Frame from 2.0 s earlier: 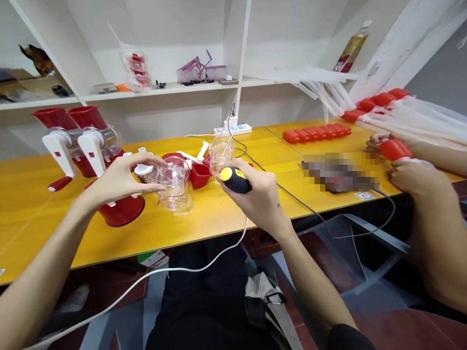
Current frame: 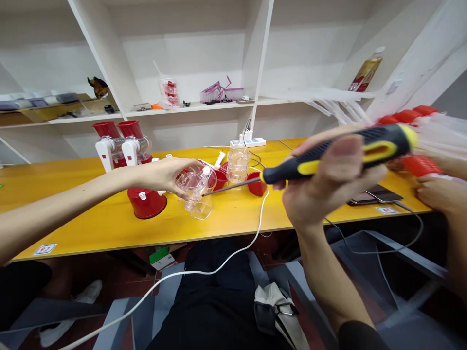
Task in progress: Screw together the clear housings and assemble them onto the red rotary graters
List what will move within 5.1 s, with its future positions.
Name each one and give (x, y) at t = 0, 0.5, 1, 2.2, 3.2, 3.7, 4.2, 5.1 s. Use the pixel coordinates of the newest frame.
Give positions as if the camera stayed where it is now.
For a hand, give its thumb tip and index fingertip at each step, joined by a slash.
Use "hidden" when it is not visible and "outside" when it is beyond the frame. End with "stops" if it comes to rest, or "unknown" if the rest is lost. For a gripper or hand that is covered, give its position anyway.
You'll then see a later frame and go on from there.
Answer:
black and yellow screwdriver: hidden (239, 142) (178, 111) (195, 110) (218, 100) hidden hidden (192, 89)
left hand: (192, 196)/(204, 169) (189, 196)/(203, 169) (189, 196)/(202, 171) (201, 187)/(199, 170) (191, 184)/(196, 165) (190, 183)/(193, 168) stops

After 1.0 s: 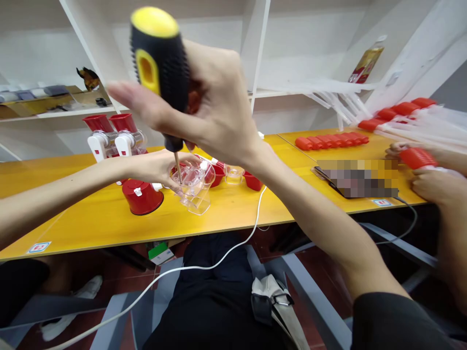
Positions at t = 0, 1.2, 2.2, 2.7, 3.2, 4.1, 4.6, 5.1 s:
black and yellow screwdriver: (166, 97) (185, 97) (211, 88) hidden hidden (184, 78) (207, 76) (252, 61)
left hand: (184, 191)/(199, 165) (197, 182)/(195, 165) (186, 179)/(192, 160) (186, 178)/(189, 163) (185, 177)/(188, 164) (183, 176)/(187, 164) (182, 176)/(187, 163) (183, 180)/(188, 165)
right hand: (102, 94)/(160, 117) (139, 70)/(165, 97) (199, 6)/(227, 67) unknown

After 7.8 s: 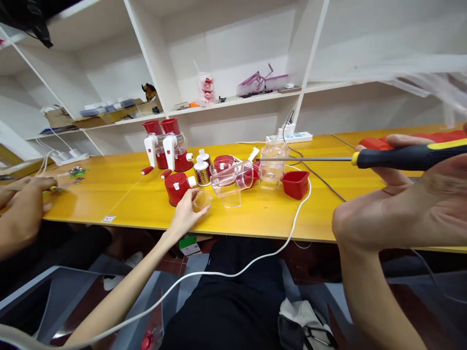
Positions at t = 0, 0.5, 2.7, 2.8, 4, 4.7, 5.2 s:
black and yellow screwdriver: hidden (397, 155) (294, 190) (289, 190) (255, 180) (282, 169) (296, 191)
red grater base with white knob: (178, 188) (178, 188) (193, 188) (196, 188) (209, 182) (214, 177) (214, 177)
left hand: (208, 206)/(200, 194) (208, 200)/(205, 192) (203, 206)/(182, 183) (210, 206)/(183, 182) (210, 186)/(201, 158) (195, 161)/(188, 154) (207, 152)/(206, 153)

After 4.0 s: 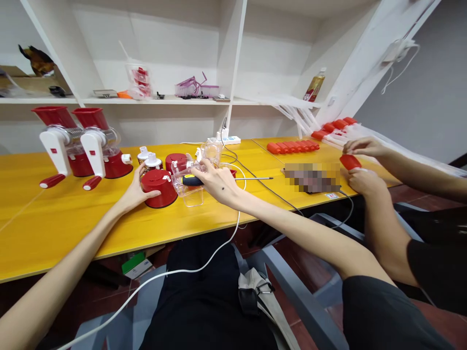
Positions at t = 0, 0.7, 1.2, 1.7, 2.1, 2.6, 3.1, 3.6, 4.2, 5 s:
black and yellow screwdriver: (208, 180) (228, 168) (238, 185) (225, 180) (230, 182) (230, 184) (229, 185) (228, 186) (231, 187) (231, 188)
red grater base with white knob: (158, 188) (163, 181) (163, 181) (164, 181) (166, 179) (166, 179) (166, 179) (167, 179) (173, 176) (173, 176)
left hand: (161, 192)/(146, 161) (138, 165)/(127, 157) (152, 154)/(150, 156) (169, 189)/(150, 171) (177, 200)/(161, 171) (199, 188)/(210, 176) (203, 182)/(208, 178) (169, 194)/(150, 188) (164, 194)/(159, 196) (113, 145)/(81, 137)
right hand: (204, 176)/(193, 173) (219, 167)/(210, 154) (229, 189)/(229, 179) (217, 185)/(218, 176) (223, 186)/(223, 176) (222, 189)/(224, 181) (223, 187)/(225, 178) (222, 190)/(224, 182) stops

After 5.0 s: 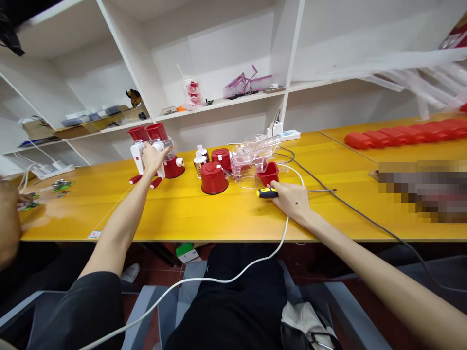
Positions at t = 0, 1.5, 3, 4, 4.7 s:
black and yellow screwdriver: (279, 193) (285, 193) (241, 205) stops
red rotary grater with white crank: (164, 152) (200, 180) (203, 179) (199, 177) (193, 175)
left hand: (169, 150)/(150, 145) (166, 196)/(158, 186) (207, 204)/(195, 181) (207, 203)/(193, 182) (209, 200)/(193, 189)
right hand: (267, 194)/(272, 189) (265, 194)/(269, 187) (227, 202)/(229, 196) (211, 213)/(220, 208) (209, 205)/(218, 199)

